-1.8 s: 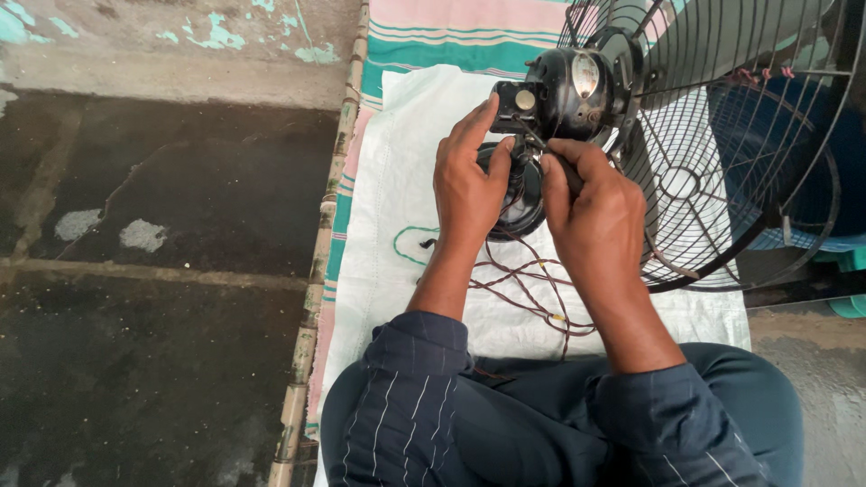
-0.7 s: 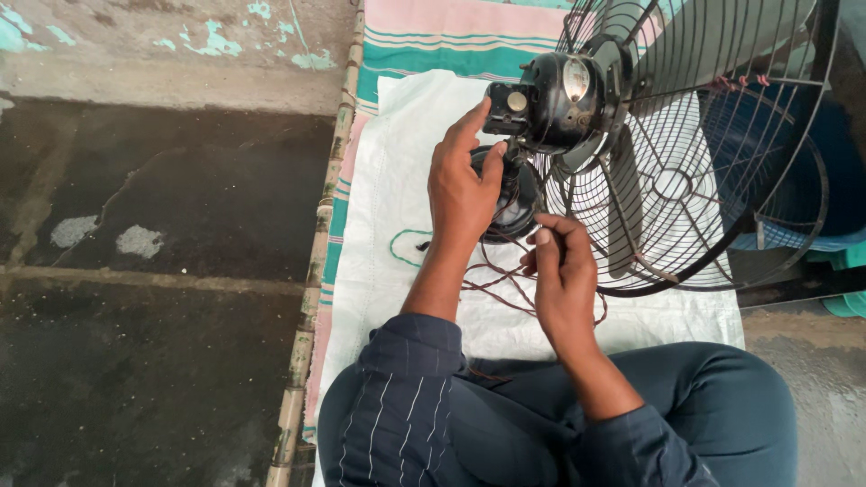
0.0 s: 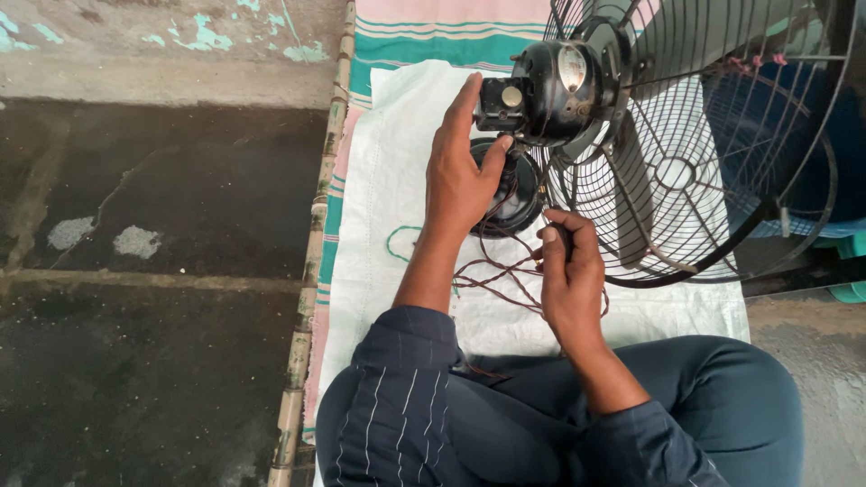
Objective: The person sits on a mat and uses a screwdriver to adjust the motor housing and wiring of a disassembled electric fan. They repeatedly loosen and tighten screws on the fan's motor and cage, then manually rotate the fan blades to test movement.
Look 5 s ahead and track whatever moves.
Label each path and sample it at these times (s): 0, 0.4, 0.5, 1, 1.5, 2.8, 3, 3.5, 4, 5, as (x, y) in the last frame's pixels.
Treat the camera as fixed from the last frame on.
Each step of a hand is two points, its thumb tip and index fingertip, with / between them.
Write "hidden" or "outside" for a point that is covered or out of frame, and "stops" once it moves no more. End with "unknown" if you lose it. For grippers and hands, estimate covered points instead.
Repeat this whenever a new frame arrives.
black table fan with wire cage: (593, 92) (590, 93) (590, 94) (586, 94) (611, 103) (624, 107) (618, 108) (625, 116) (602, 138) (570, 136)
dark-handled screwdriver: (552, 214) (543, 216) (545, 211) (534, 201) (548, 298) hidden hidden (549, 306) (554, 300) (556, 302)
left hand: (505, 138)/(474, 76) (500, 134)/(479, 82) (500, 134)/(479, 82) (492, 132)/(472, 83) (592, 184)/(573, 141) (664, 277)/(632, 196) (644, 270)/(625, 198) (575, 267)/(560, 191) (480, 242)/(473, 180) (388, 163)/(379, 128)
right hand: (548, 232)/(549, 217) (541, 226)/(534, 216) (543, 220)/(535, 209) (530, 212)/(522, 202) (543, 304)/(540, 298) (533, 317)/(536, 292) (535, 316)/(537, 299) (547, 310)/(544, 299) stops

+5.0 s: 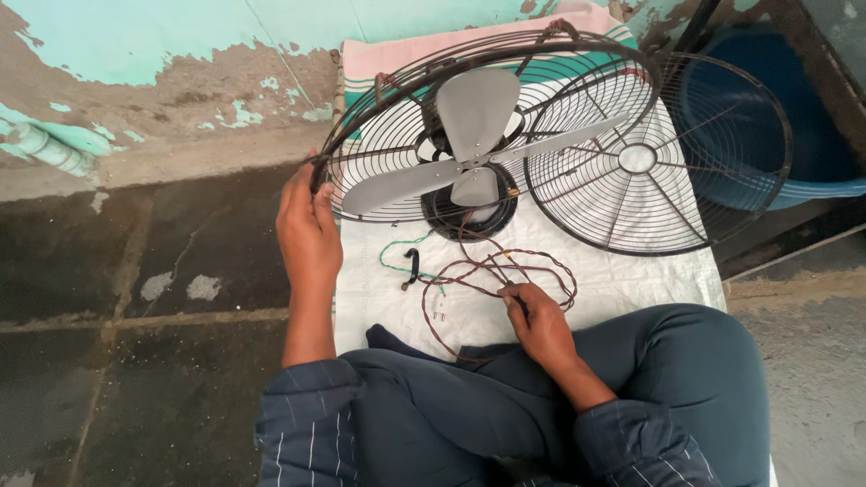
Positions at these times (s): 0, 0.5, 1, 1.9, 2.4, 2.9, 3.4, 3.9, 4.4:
black table fan with wire cage: (471, 143) (467, 145) (475, 149) (477, 148) (472, 147) (470, 145) (458, 147) (430, 147) (407, 140)
dark-handled screwdriver: (511, 291) (516, 289) (553, 266) (577, 250) (619, 195) (614, 73) outside outside outside
left hand: (323, 188)/(312, 163) (316, 181)/(309, 160) (328, 195)/(308, 169) (393, 206)/(309, 181) (394, 201)/(302, 173) (393, 206)/(299, 180) (401, 200)/(304, 173) (400, 166)/(338, 127) (339, 172)/(298, 145)
right hand: (506, 299)/(505, 293) (510, 297)/(508, 289) (544, 286)/(540, 276) (564, 267)/(563, 254) (608, 227)/(610, 212) (594, 117)/(598, 97) (573, 10)/outside outside outside

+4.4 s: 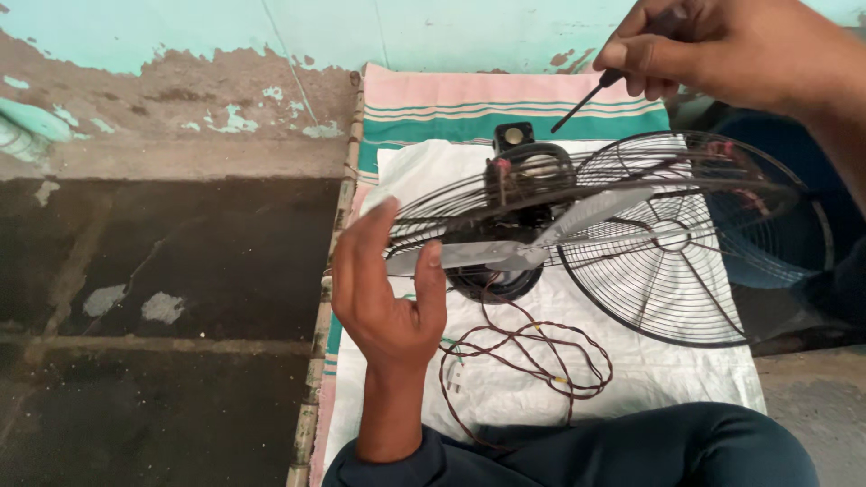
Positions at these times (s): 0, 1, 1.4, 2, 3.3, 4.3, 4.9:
black table fan with wire cage: (522, 216) (559, 211) (555, 211) (531, 220) (556, 200) (545, 207) (557, 207)
dark-handled screwdriver: (616, 72) (563, 109) (563, 105) hidden (566, 99) (590, 105) (604, 107)
left hand: (434, 240)/(393, 204) (506, 283)/(474, 239) (461, 285)/(443, 245) (419, 260)/(399, 232) (481, 250)/(458, 218) (435, 217)/(426, 188) (434, 227)/(436, 181)
right hand: (613, 58)/(612, 63) (556, 112)/(558, 102) (555, 106)/(560, 104) (552, 105)/(563, 103) (566, 109)/(558, 101) (583, 122)/(578, 111) (603, 120)/(593, 109)

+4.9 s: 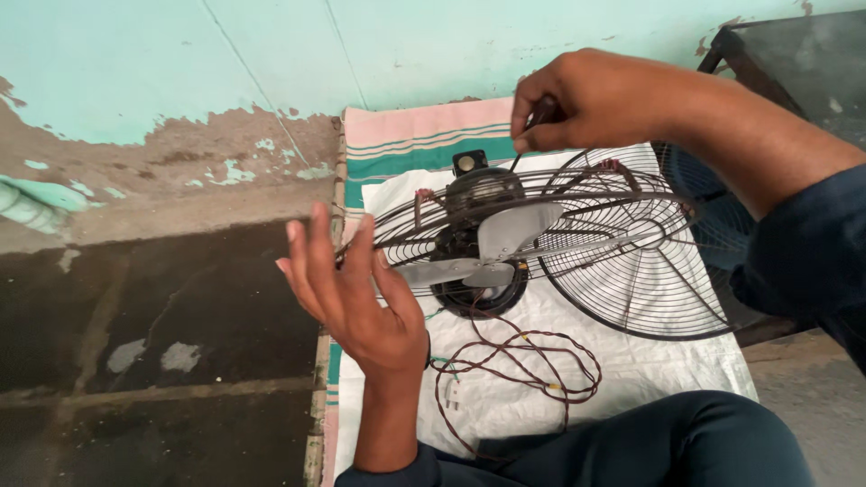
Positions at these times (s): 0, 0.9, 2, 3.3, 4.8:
black table fan with wire cage: (484, 230) (528, 225) (527, 227) (489, 235) (509, 219)
dark-handled screwdriver: (528, 133) (562, 148) (545, 155) (543, 132) (586, 75)
left hand: (378, 259)/(370, 218) (542, 217)/(512, 169) (535, 229)/(509, 187) (407, 260)/(384, 229) (484, 291)/(461, 257)
right hand: (527, 145)/(519, 135) (564, 159)/(560, 149) (538, 168)/(540, 158) (536, 145)/(534, 136) (579, 77)/(587, 67)

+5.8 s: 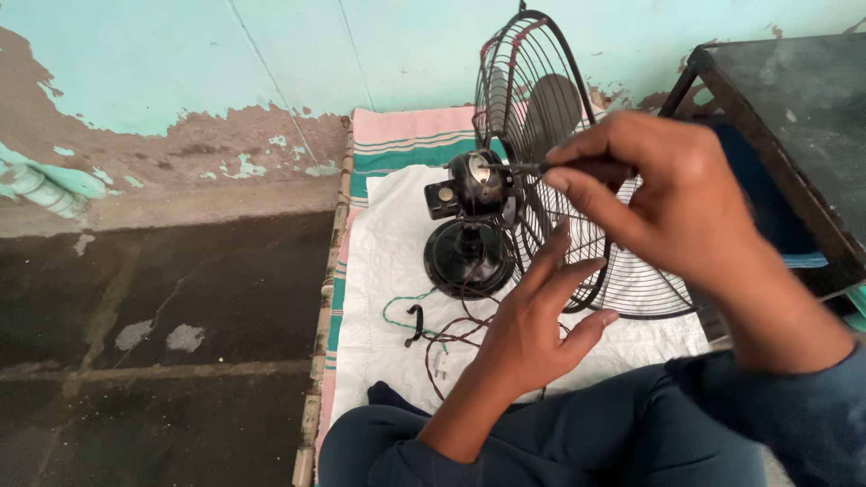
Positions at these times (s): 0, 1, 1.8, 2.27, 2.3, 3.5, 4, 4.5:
dark-handled screwdriver: (555, 170) (586, 219) (525, 310) (523, 312) (522, 311) (487, 263) stops
left hand: (608, 315)/(596, 262) (450, 222)/(428, 174) (458, 242)/(427, 212) (449, 231)/(446, 228) (448, 231)/(445, 228) (461, 228)/(457, 221) (462, 223)/(454, 214) (469, 229)/(465, 227)
right hand: (557, 180)/(567, 160) (575, 220)/(588, 212) (526, 320)/(529, 308) (523, 323)/(523, 310) (523, 320)/(521, 307) (482, 273)/(478, 266) stops

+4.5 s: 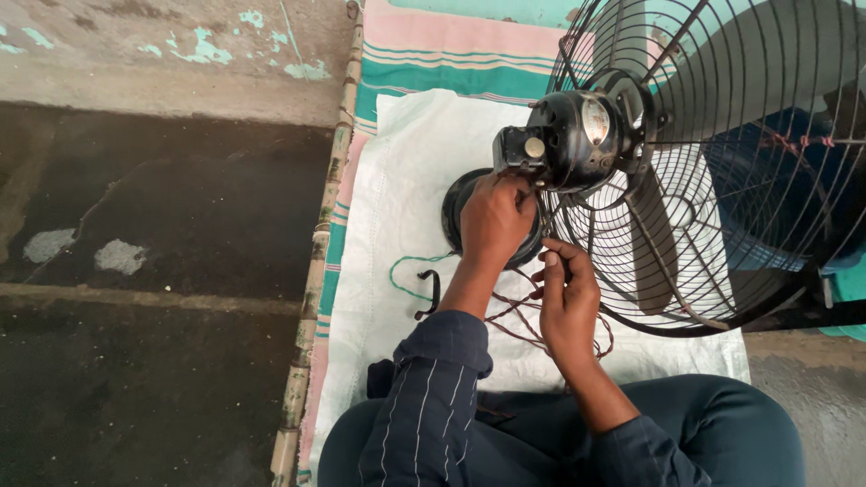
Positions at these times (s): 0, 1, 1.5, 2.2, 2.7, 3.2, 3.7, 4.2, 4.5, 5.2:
black table fan with wire cage: (617, 141) (613, 138) (595, 143) (588, 150) (605, 143) (626, 149) (612, 156) (573, 174) (543, 183) (512, 174)
dark-handled screwdriver: (553, 243) (555, 273) (552, 310) (575, 334) (584, 320) (593, 306) (602, 292) (638, 216) (661, 203) (599, 228)
left hand: (529, 192)/(524, 189) (529, 190)/(525, 187) (522, 195)/(515, 190) (606, 320)/(567, 239) (664, 321)/(613, 229) (658, 335)/(662, 257) (542, 329)/(526, 248) (461, 299)/(445, 228) (421, 270)/(371, 220) (529, 300)/(523, 261)
right hand: (549, 257)/(546, 243) (552, 287)/(546, 276) (546, 328)/(541, 316) (562, 339)/(563, 331) (555, 323)/(557, 301) (565, 341)/(573, 329) (589, 288)/(594, 292) (634, 217)/(625, 222) (661, 207)/(646, 208) (600, 225)/(591, 227)

